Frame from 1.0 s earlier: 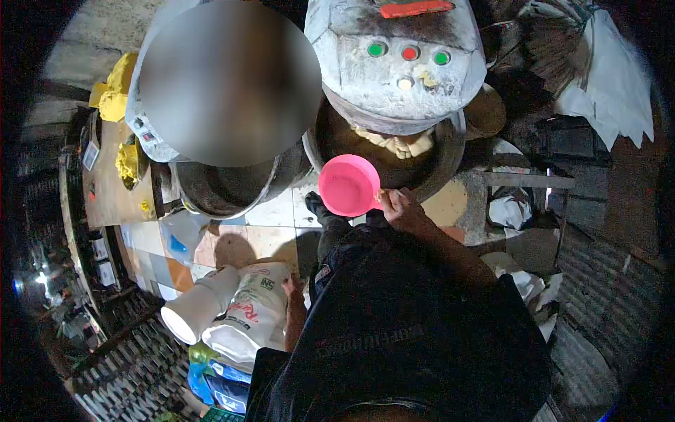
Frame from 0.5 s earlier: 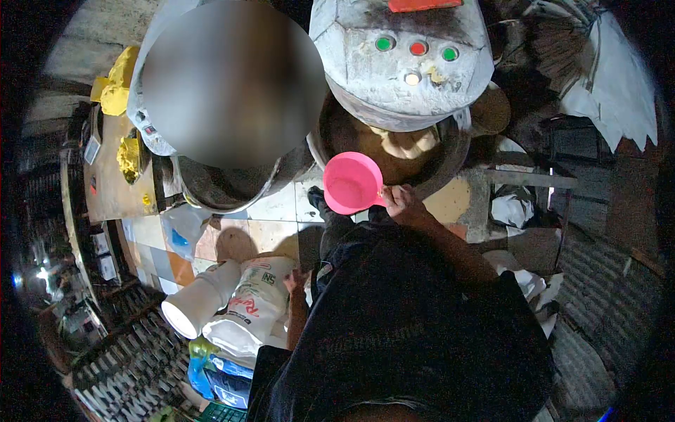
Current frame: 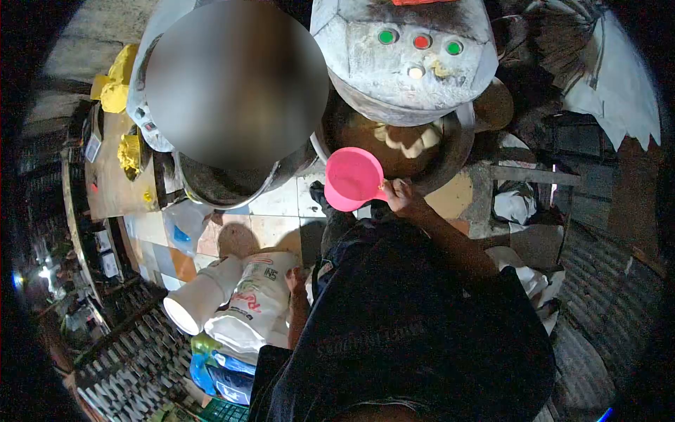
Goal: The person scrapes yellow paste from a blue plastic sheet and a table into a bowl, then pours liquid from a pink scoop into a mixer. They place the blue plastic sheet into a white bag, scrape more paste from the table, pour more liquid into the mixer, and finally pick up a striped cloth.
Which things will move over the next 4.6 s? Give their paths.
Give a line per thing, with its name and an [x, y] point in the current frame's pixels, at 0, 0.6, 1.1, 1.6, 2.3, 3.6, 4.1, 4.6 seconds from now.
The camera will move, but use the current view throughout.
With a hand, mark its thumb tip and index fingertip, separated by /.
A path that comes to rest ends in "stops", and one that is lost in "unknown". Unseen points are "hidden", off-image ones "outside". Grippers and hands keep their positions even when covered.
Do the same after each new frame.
pink plastic scoop: [353, 178] [351, 178] [350, 178] [349, 176] [349, 175] [346, 179] [344, 181] [329, 171]
right hand: [387, 188]/[385, 180] [381, 185]/[384, 188] [381, 185]/[379, 183] [380, 184]/[379, 183] [379, 177]/[383, 186] [378, 187]/[375, 179] [376, 183]/[374, 181] [365, 179]/[361, 176]

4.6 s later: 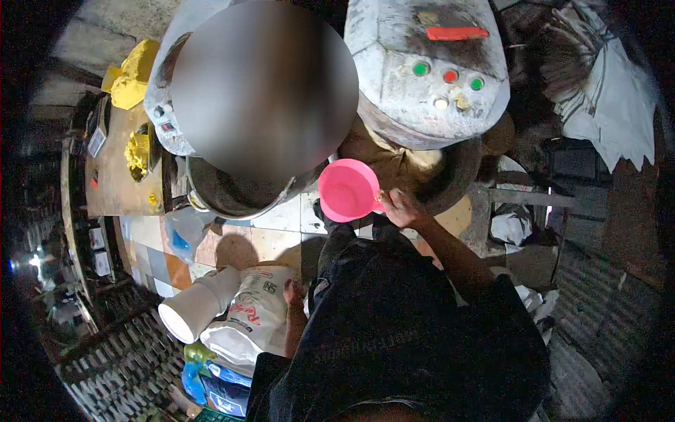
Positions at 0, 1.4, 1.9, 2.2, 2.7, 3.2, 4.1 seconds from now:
pink plastic scoop: [349, 190] [167, 41] [148, 70] stops
black-and-white striped cloth: hidden outside outside outside [321, 416] outside [233, 366]
left hand: [297, 279]/[293, 275] [334, 328]/[337, 332] [356, 357]/[357, 357] [403, 367]/[403, 369] [439, 352]/[439, 350] outside [219, 391]/[214, 393]
right hand: [383, 199]/[379, 196] [155, 24]/[162, 29] [175, 316]/[161, 316] outside outside outside [211, 380]/[205, 379]

